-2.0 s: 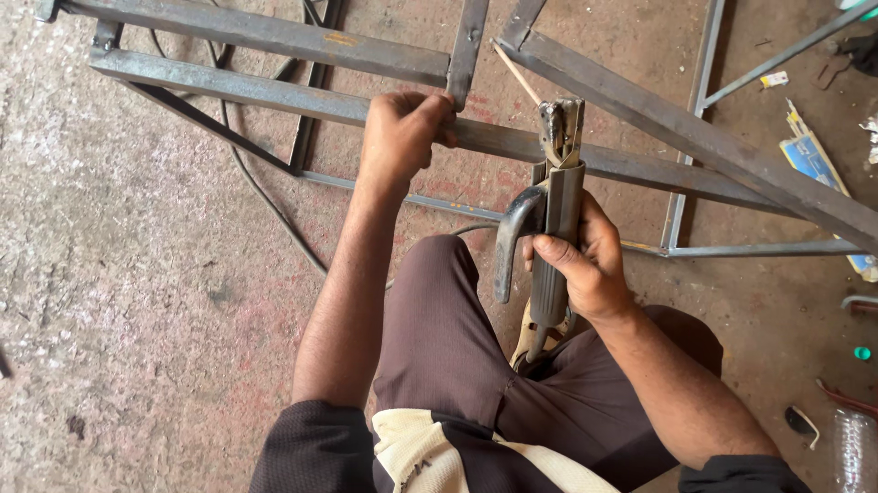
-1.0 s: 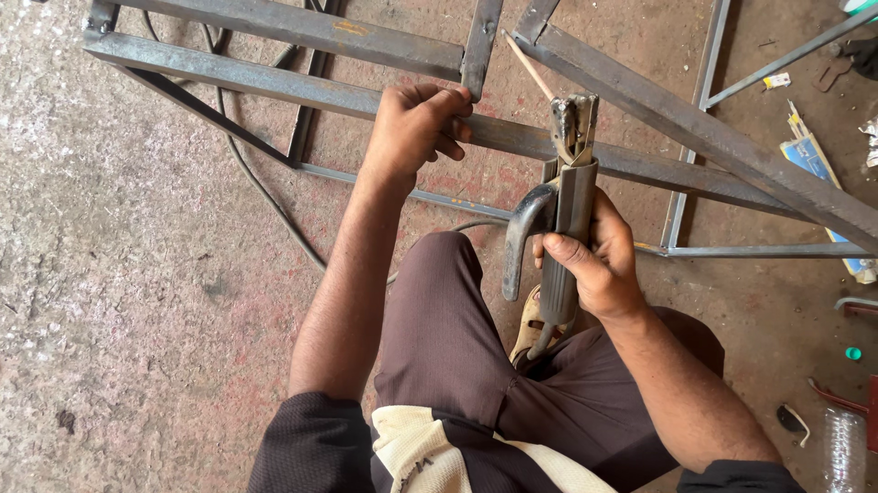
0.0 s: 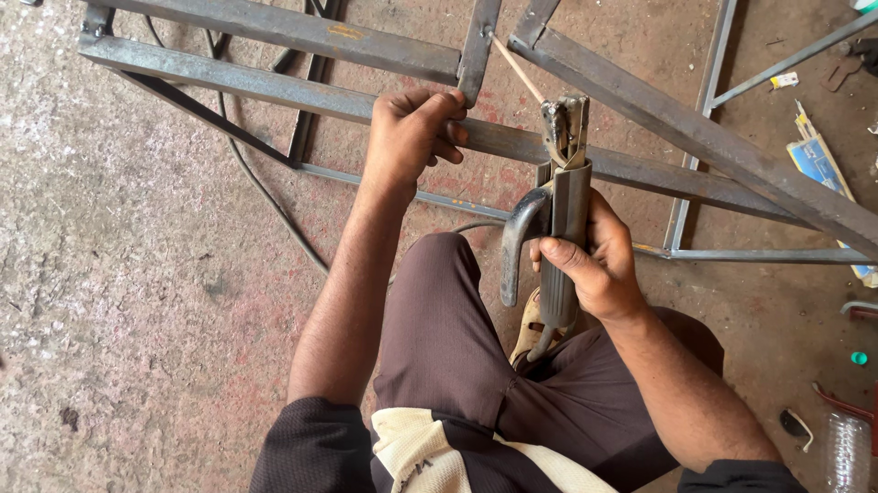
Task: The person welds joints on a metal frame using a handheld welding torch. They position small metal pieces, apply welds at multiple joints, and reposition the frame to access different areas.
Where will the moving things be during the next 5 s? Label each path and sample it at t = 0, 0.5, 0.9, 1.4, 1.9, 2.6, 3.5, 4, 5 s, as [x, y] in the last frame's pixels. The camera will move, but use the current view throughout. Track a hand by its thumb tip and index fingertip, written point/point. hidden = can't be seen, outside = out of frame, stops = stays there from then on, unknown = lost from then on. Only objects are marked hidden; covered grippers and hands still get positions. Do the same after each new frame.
welding electrode holder with rod: [562, 225] [564, 223] [580, 223] [578, 225] [573, 248] [574, 255] [578, 251] [575, 250] [569, 250]
right hand: [547, 241]/[546, 206] [548, 241]/[544, 200] [573, 231]/[558, 209] [572, 232]/[563, 204] [563, 265]/[555, 237] [565, 276]/[554, 243] [570, 273]/[559, 239] [570, 272]/[557, 239] [564, 270]/[551, 243]

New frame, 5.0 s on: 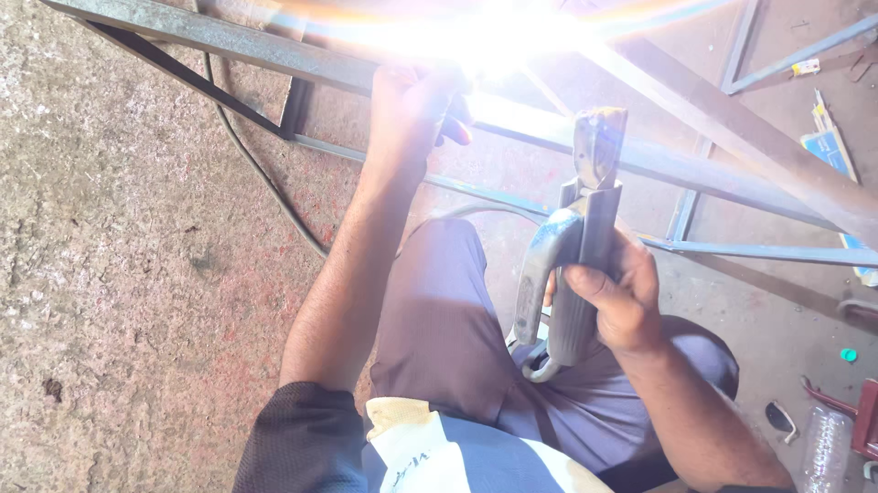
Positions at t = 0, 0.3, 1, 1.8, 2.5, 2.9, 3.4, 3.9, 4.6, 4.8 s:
welding electrode holder with rod: [580, 246] [579, 248] [596, 235] [579, 243] [578, 242] [613, 230] [587, 237] [580, 241] [596, 232] [595, 234]
right hand: [574, 268]/[561, 237] [573, 264]/[561, 239] [586, 259]/[578, 222] [572, 265]/[561, 236] [570, 264]/[559, 225] [602, 256]/[595, 222] [582, 262]/[569, 227] [576, 267]/[562, 233] [591, 263]/[578, 225] [596, 262]/[586, 218]

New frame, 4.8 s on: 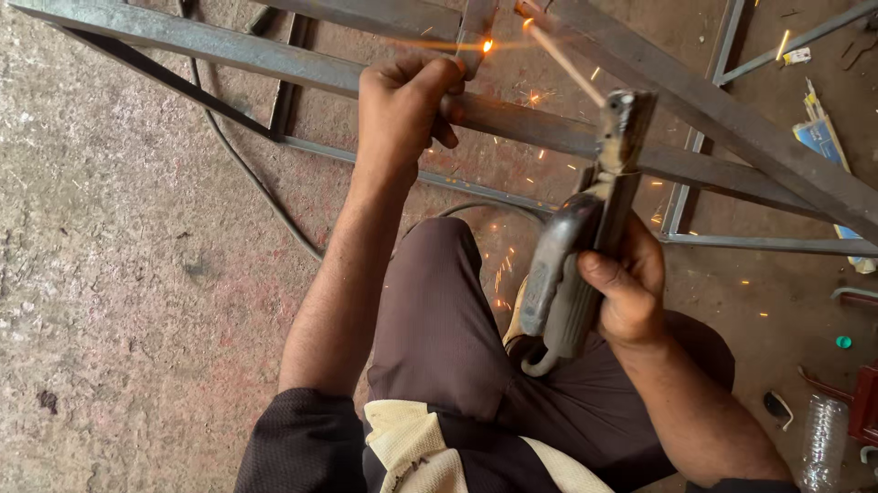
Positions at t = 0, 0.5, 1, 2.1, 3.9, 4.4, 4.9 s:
welding electrode holder with rod: [590, 230] [589, 233] [600, 147] [423, 7] [658, 384] [651, 389] [651, 389]
left hand: [451, 63]/[461, 79] [454, 64]/[462, 85] [432, 77]/[450, 99] [333, 17]/outside unknown
right hand: [592, 258]/[581, 214] [581, 256]/[571, 216] [578, 181]/[601, 115] outside/[494, 12] [638, 380]/[655, 396] [633, 319]/[649, 329] [639, 295]/[649, 295]

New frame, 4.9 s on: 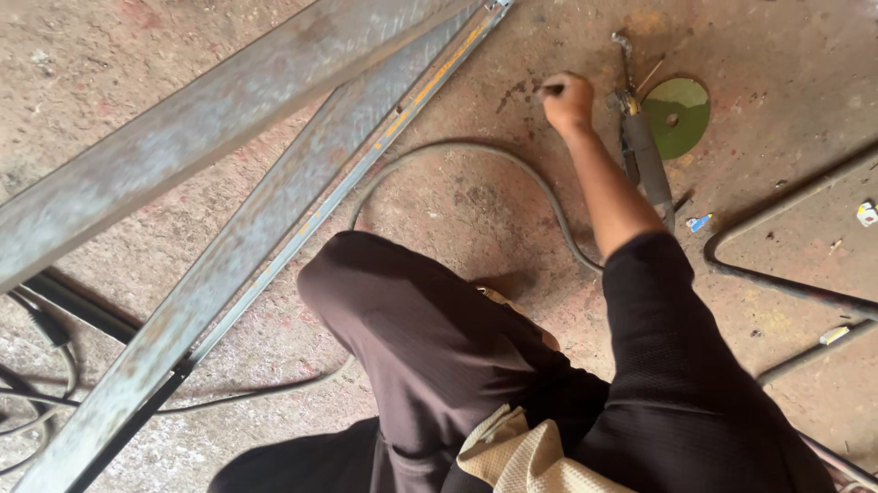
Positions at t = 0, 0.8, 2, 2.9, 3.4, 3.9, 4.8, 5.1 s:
welding electrode holder with rod: [642, 153] [642, 153] hidden [266, 64] [273, 63] [188, 172] [83, 260] [185, 295]
small flat metal piece: [551, 90] [426, 354] outside outside outside [1, 418] outside outside
right hand: [540, 93]/[548, 80] [441, 341]/[442, 315] [351, 2]/outside outside outside [175, 126]/[164, 7] [104, 307]/outside [219, 383]/[153, 253]

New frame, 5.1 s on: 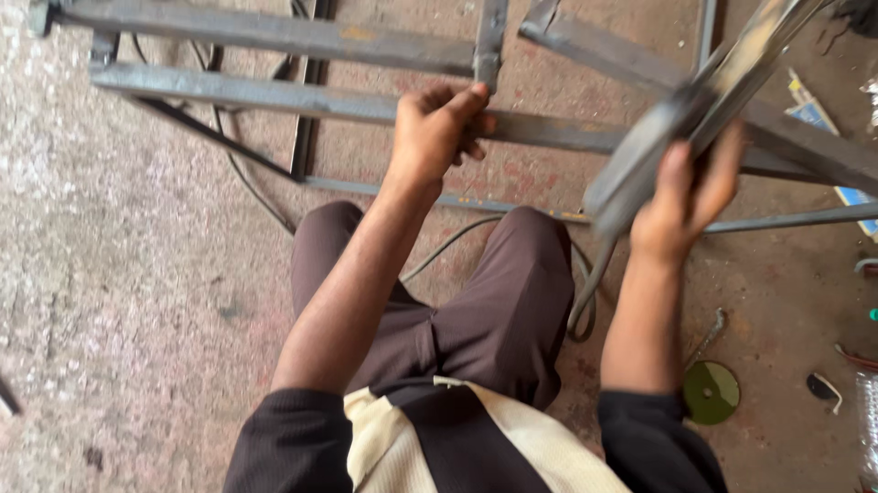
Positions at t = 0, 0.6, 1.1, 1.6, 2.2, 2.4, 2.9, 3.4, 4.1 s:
welding electrode holder with rod: [682, 126] [615, 224] [622, 229] [604, 224] [588, 227] [582, 227] [577, 226] stops
left hand: [483, 88]/[484, 105] [475, 85]/[476, 97] [474, 77]/[462, 82] [487, 95]/[481, 82] [477, 93]/[482, 82] [475, 95]/[480, 84] [469, 106]/[484, 88] [462, 104]/[482, 79] [462, 101]/[483, 79]
right hand: [679, 155]/[704, 107] [613, 252]/[626, 198] [621, 261]/[639, 204] [602, 251]/[620, 197] [586, 251]/[597, 198] [579, 249]/[590, 197] [571, 250]/[580, 198] [571, 248]/[578, 200] [566, 247]/[573, 198]

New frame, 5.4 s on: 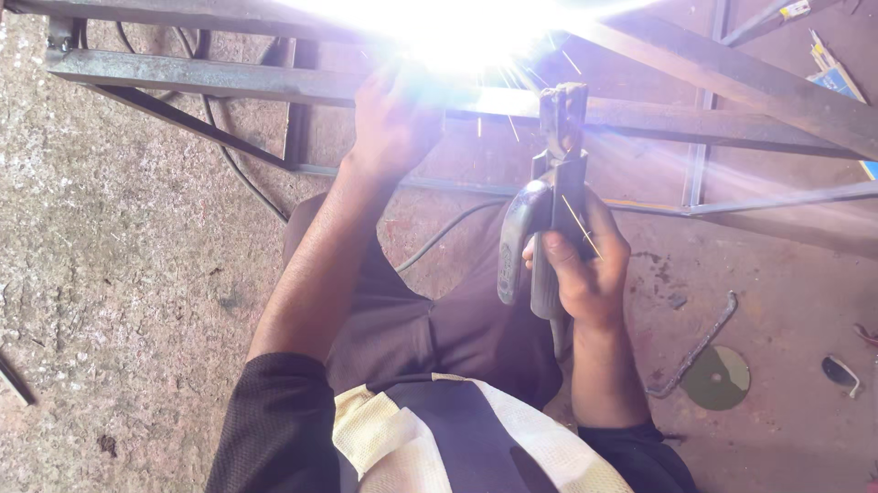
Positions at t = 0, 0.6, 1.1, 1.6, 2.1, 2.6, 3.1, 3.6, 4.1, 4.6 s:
welding electrode holder with rod: [558, 205] [554, 205] [577, 201] [562, 208] [561, 208] [609, 203] [566, 194] [392, 210] [394, 206] [397, 203]
left hand: [438, 102]/[448, 89] [437, 82]/[458, 61] [439, 84]/[459, 58] [442, 79]/[460, 56] [437, 78]/[457, 61] [452, 82]/[444, 50] [311, 26]/outside [299, 27]/outside stops
right hand: [549, 231]/[558, 185] [553, 232]/[559, 181] [576, 228]/[583, 177] [560, 230]/[567, 178] [559, 231]/[565, 179] [596, 236]/[630, 179] [531, 222]/[597, 167] [389, 239]/[418, 180] [387, 237]/[422, 180] [389, 233]/[424, 176]

